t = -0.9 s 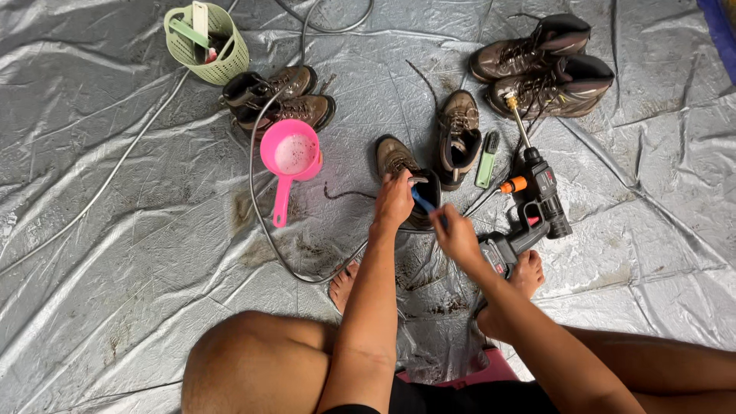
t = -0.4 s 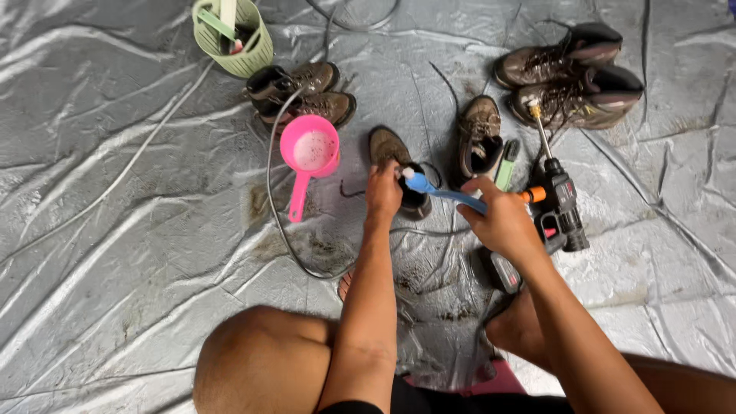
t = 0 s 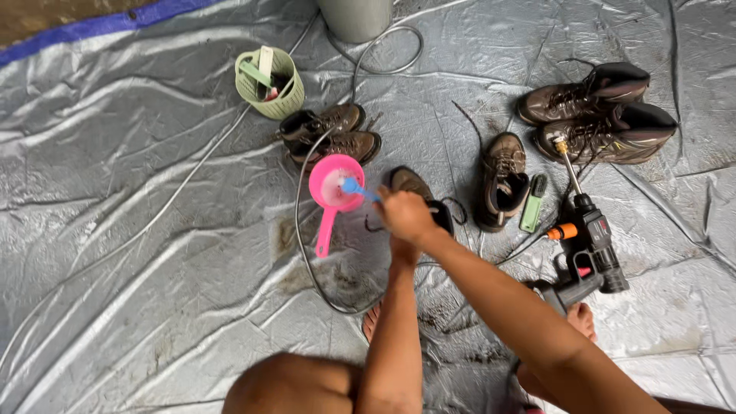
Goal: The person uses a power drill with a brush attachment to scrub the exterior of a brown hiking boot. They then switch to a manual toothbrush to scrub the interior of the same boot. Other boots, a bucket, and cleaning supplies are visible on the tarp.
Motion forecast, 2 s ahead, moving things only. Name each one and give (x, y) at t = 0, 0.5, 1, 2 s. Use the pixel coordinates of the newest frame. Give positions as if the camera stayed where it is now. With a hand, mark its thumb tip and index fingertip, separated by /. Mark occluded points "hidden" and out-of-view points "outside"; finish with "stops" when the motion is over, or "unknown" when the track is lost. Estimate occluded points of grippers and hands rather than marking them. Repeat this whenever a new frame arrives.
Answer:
blue scrubbing brush: (367, 193) (356, 182) (450, 204) (454, 227)
brown hiking boot: (421, 201) (413, 196) (417, 209) (435, 217)
left hand: (422, 207)/(420, 203) (415, 212)/(415, 206) (423, 205)/(419, 202) (438, 212)/(437, 210)
right hand: (372, 207)/(378, 194) (362, 192)/(367, 192) (473, 212)/(471, 204) (460, 234)/(464, 228)

